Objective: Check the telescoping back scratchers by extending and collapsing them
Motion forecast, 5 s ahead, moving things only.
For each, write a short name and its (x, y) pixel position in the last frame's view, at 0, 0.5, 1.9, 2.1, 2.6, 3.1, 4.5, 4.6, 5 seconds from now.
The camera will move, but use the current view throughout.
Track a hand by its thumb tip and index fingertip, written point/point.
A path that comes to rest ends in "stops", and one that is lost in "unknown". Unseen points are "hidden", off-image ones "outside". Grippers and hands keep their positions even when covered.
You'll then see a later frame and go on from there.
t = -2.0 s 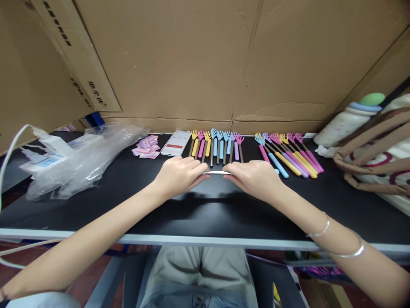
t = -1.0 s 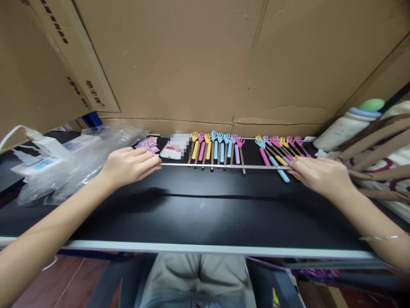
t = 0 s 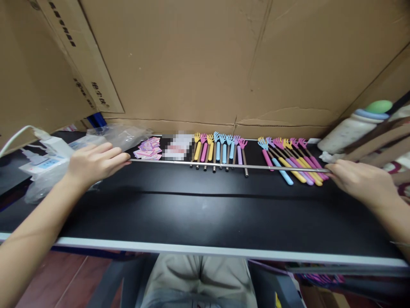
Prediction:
blue telescoping back scratcher: (229, 166) (230, 165) (226, 184) (225, 171) (227, 165) (227, 162) (227, 183) (227, 175) (229, 177)
left hand: (130, 158)/(120, 160) (128, 155)/(124, 155) (209, 182)/(197, 183) (175, 165)/(164, 166) (129, 156)/(118, 159) (133, 153)/(127, 155) (198, 177)/(187, 180) (182, 170)/(171, 173) (136, 169)/(127, 174)
right hand: (325, 172)/(326, 171) (322, 173)/(330, 172) (237, 186)/(246, 189) (271, 176)/(284, 179) (323, 172)/(330, 174) (320, 171)/(322, 173) (249, 186)/(258, 188) (267, 180)/(277, 182) (316, 178)/(328, 182)

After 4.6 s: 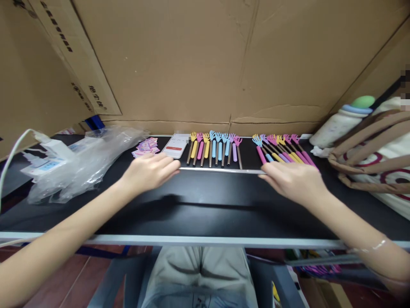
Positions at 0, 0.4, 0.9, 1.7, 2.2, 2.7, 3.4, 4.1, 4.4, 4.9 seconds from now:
blue telescoping back scratcher: (222, 170) (225, 172) (226, 165) (223, 167) (223, 182) (221, 180) (227, 159) (229, 156) stops
left hand: (179, 167)/(169, 170) (136, 168)/(127, 173) (125, 158)/(117, 164) (154, 162)/(151, 164) (210, 177)/(204, 182) (216, 178)/(208, 182) (139, 147)/(126, 150) (129, 150)/(119, 153) (121, 146)/(114, 150) (123, 150)/(119, 152)
right hand: (259, 173)/(270, 175) (307, 171)/(318, 174) (322, 166)/(334, 171) (290, 171)/(290, 172) (230, 180)/(236, 184) (219, 181)/(225, 183) (310, 166)/(317, 168) (321, 161)/(334, 163) (326, 162)/(346, 169) (326, 163)/(346, 172)

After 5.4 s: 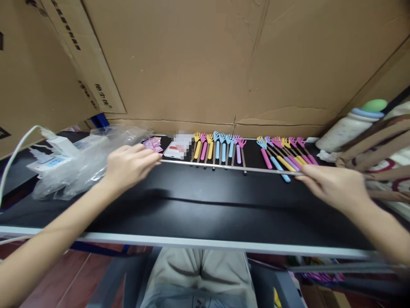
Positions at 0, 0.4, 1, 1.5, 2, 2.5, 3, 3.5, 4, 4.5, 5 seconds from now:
blue telescoping back scratcher: (231, 168) (227, 185) (232, 177) (235, 161) (233, 164) (229, 165) (232, 174) (227, 185) (230, 177) (239, 164) (238, 161)
left hand: (159, 159)/(155, 160) (215, 178)/(208, 183) (191, 171)/(182, 174) (137, 154)/(129, 155) (137, 155)/(135, 153) (139, 158)/(133, 161) (173, 170)/(166, 172) (219, 181)/(210, 184) (210, 175)/(202, 176) (154, 157)/(144, 160) (139, 152)/(127, 157)
right hand: (295, 175)/(306, 178) (232, 185)/(241, 188) (262, 182)/(274, 184) (332, 171)/(340, 176) (325, 177)/(332, 177) (316, 177)/(316, 177) (286, 176)/(291, 178) (230, 185)/(235, 186) (242, 180)/(251, 181) (328, 170)/(335, 174) (336, 168)/(343, 173)

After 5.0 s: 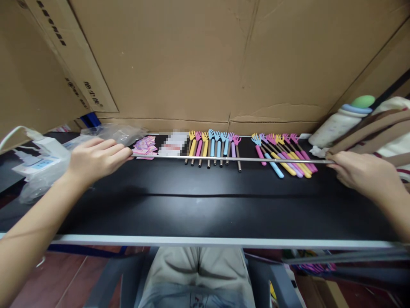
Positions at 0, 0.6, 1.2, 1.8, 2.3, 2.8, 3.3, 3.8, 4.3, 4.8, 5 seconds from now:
blue telescoping back scratcher: (232, 158) (232, 167) (228, 164) (221, 168) (217, 171) (217, 179) (217, 189) (221, 155) (228, 157) (232, 154) (229, 152)
left hand: (131, 152)/(119, 157) (131, 160)/(121, 158) (125, 157)/(123, 154) (150, 163)/(149, 160) (182, 163)/(180, 164) (204, 176)/(200, 176) (208, 185)/(196, 183) (128, 148)/(118, 149) (126, 153)/(120, 151) (120, 152)/(119, 148) (124, 150)/(123, 145)
right hand: (327, 163)/(334, 168) (331, 172)/(337, 171) (326, 173)/(328, 174) (284, 173)/(288, 174) (247, 176)/(251, 177) (229, 182)/(232, 184) (221, 189)/(229, 191) (307, 160)/(311, 165) (328, 161)/(335, 161) (336, 159)/(346, 162) (329, 158)/(334, 159)

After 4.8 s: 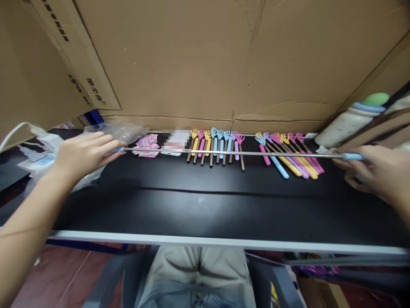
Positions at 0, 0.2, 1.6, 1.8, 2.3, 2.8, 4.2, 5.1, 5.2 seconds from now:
blue telescoping back scratcher: (236, 153) (233, 152) (225, 149) (227, 148) (217, 160) (218, 160) (228, 148) (219, 146) (219, 146)
left hand: (123, 149)/(122, 146) (127, 148)/(126, 143) (128, 144)/(131, 143) (129, 143)/(132, 141) (188, 159)/(189, 156) (200, 160)/(199, 157) (125, 141)/(126, 136) (119, 135)/(114, 130) (124, 138)/(117, 130)
right hand: (346, 161)/(356, 164) (338, 159)/(343, 161) unknown

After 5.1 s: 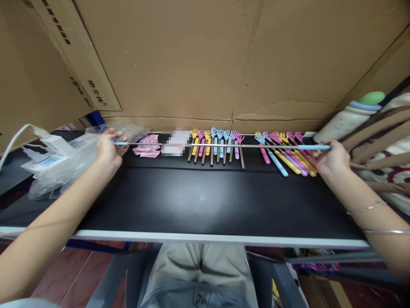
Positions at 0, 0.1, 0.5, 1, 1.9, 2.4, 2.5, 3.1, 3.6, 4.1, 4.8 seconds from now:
blue telescoping back scratcher: (219, 145) (219, 146) (216, 145) (218, 154) (220, 171) (222, 147) (226, 144) (229, 147) (225, 151) (226, 161) (223, 159)
left hand: (120, 136)/(115, 131) (125, 139)/(118, 131) (158, 138)/(153, 133) (193, 148)/(191, 136) (207, 171)/(203, 166) (145, 146)/(147, 143) (138, 143)/(140, 139) (139, 146)/(141, 141) (156, 148)/(159, 144) (210, 163)/(210, 158) (209, 159)/(209, 155)

